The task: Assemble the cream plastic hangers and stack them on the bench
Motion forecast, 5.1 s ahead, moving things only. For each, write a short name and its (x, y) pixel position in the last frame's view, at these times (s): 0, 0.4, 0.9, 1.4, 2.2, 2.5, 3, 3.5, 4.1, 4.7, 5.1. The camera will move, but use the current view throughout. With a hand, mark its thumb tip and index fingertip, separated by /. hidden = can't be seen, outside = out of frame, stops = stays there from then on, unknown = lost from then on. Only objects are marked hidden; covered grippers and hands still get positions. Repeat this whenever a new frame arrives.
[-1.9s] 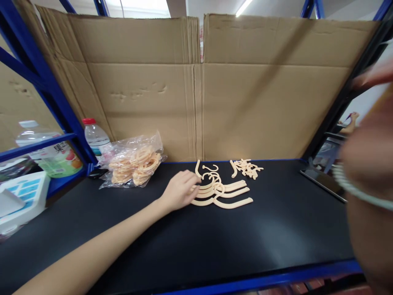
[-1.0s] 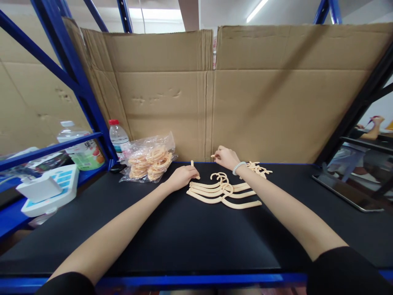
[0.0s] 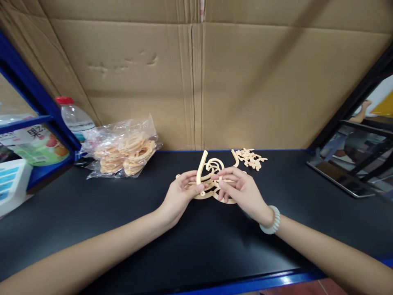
cream curved hanger arm: (200, 170) (191, 175) (187, 185) (189, 190) (191, 184) (191, 182) (191, 181) (191, 179) (189, 179) (186, 178) (185, 177)
cream hanger hook: (225, 180) (222, 182) (225, 172) (219, 175) (220, 178) (221, 177) (220, 178) (219, 175) (216, 173) (213, 170) (212, 170)
cream curved hanger arm: (236, 158) (236, 158) (236, 158) (236, 158) (236, 158) (236, 158) (236, 158) (236, 158) (235, 158) (229, 154) (213, 163)
left hand: (207, 186)/(201, 175) (209, 189)/(204, 185) (210, 190)/(205, 188) (212, 193)/(209, 194) (214, 197)/(208, 195) (214, 197)/(208, 194) (214, 196)/(209, 195) (213, 193)/(207, 189) (213, 191)/(210, 189) (210, 188)/(207, 185) (210, 189)/(207, 186)
right hand: (219, 181)/(222, 179) (217, 185)/(218, 183) (215, 188)/(216, 187) (213, 189)/(215, 191) (211, 192)/(218, 194) (211, 193)/(218, 195) (210, 192)/(215, 194) (212, 186)/(213, 191) (239, 165)/(232, 168) (241, 155)/(237, 153) (225, 173)/(227, 165)

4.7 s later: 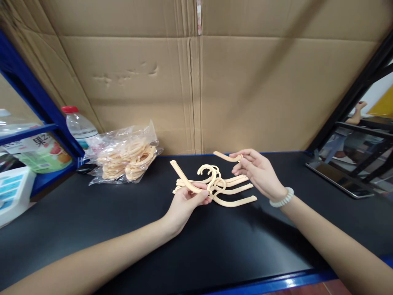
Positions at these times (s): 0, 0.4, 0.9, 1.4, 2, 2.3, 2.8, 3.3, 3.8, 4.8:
cream curved hanger arm: (187, 182) (186, 181) (186, 185) (186, 187) (186, 187) (185, 183) (189, 172) (190, 182) (195, 200) (196, 195)
cream hanger hook: (213, 174) (212, 174) (210, 174) (208, 175) (205, 177) (203, 177) (218, 157) (217, 161) (221, 182) (219, 182)
cream curved hanger arm: (228, 158) (213, 166) (220, 169) (220, 173) (217, 179) (217, 176) (236, 171) (237, 182) (238, 203) (231, 200)
left hand: (211, 191)/(208, 189) (211, 193)/(208, 189) (212, 196)/(208, 193) (214, 201)/(210, 198) (212, 203)/(207, 200) (211, 196)/(206, 193) (194, 176)/(192, 171) (184, 182)/(181, 177) (185, 200)/(182, 195) (204, 202)/(207, 184)
right hand: (240, 158)/(236, 157) (225, 177)/(226, 169) (216, 188)/(215, 182) (215, 188)/(212, 185) (213, 197)/(215, 197) (212, 196)/(217, 194) (232, 175)/(234, 173) (241, 185)/(246, 182) (246, 203)/(248, 198) (224, 205)/(220, 179)

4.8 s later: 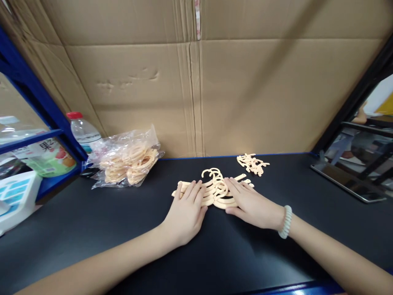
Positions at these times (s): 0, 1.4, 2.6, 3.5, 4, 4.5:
cream curved hanger arm: (198, 199) (199, 185) stops
cream hanger hook: (220, 186) (216, 170) (214, 168) (214, 168) (214, 168) (214, 164)
cream curved hanger arm: (233, 204) (226, 182) (224, 178) (229, 180) (229, 180) (229, 187)
stack of cream hangers: (214, 188) (213, 177) stops
left hand: (205, 206)/(208, 188) (204, 194)/(204, 177) (199, 189)/(203, 177) (197, 190)/(203, 188) (196, 186)/(201, 186) (196, 185)/(201, 184)
right hand: (226, 210)/(222, 182) (226, 186)/(221, 172) (224, 183)/(218, 171) (250, 171)/(241, 170) (250, 167)/(244, 168) (252, 174)/(253, 174)

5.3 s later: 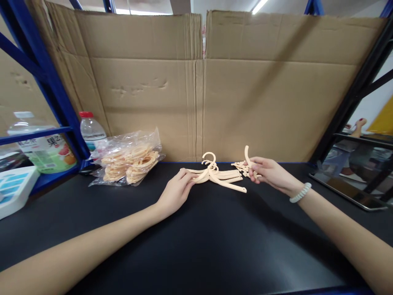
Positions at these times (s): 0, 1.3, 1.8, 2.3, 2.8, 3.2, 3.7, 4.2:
cream hanger hook: (211, 157) (204, 149) (202, 147) (200, 146) (203, 147) stops
cream curved hanger arm: (229, 185) (224, 178) (224, 177) (222, 175) (223, 177) stops
cream notched hanger end piece: (248, 160) (253, 165) (253, 166) (251, 165) (252, 162) (248, 165) stops
right hand: (248, 165)/(245, 165) (239, 177)/(239, 178) (240, 175)/(242, 176) (241, 177)/(236, 174) (243, 170)/(243, 171) (240, 178)/(238, 176) stops

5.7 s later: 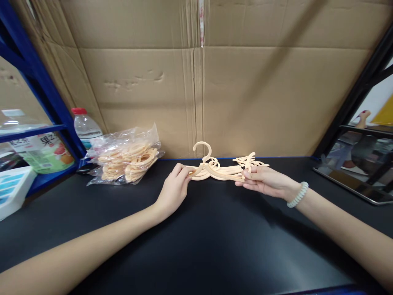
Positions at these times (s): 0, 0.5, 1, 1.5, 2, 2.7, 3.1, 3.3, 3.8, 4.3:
cream notched hanger end piece: (249, 162) (249, 166) (251, 164) (253, 160) (255, 159) (255, 160) (252, 163) (251, 165) (252, 161) (254, 154)
right hand: (241, 174)/(239, 175) (240, 178)/(249, 179) (239, 179)/(249, 180) (240, 176)/(247, 174) (240, 172)/(248, 169) (242, 171)/(250, 172) (242, 175)/(247, 174) (243, 178)/(250, 174) (245, 176)/(250, 171) (244, 164)/(240, 162)

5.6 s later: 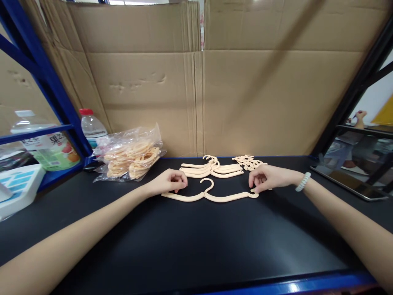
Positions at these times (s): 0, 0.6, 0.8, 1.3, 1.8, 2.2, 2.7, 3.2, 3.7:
left hand: (188, 187)/(186, 188) (189, 181)/(186, 183) (187, 176)/(186, 179) (182, 174)/(182, 171) (182, 176)/(183, 173) (181, 175)/(182, 173) (186, 175)/(185, 174) (187, 176)/(188, 174) (185, 176)/(184, 175)
right hand: (253, 193)/(253, 190) (250, 193)/(250, 190) (247, 186)/(250, 187) (250, 166)/(253, 171) (250, 168)/(241, 172) (255, 162)/(249, 163) (254, 169)/(252, 170) stops

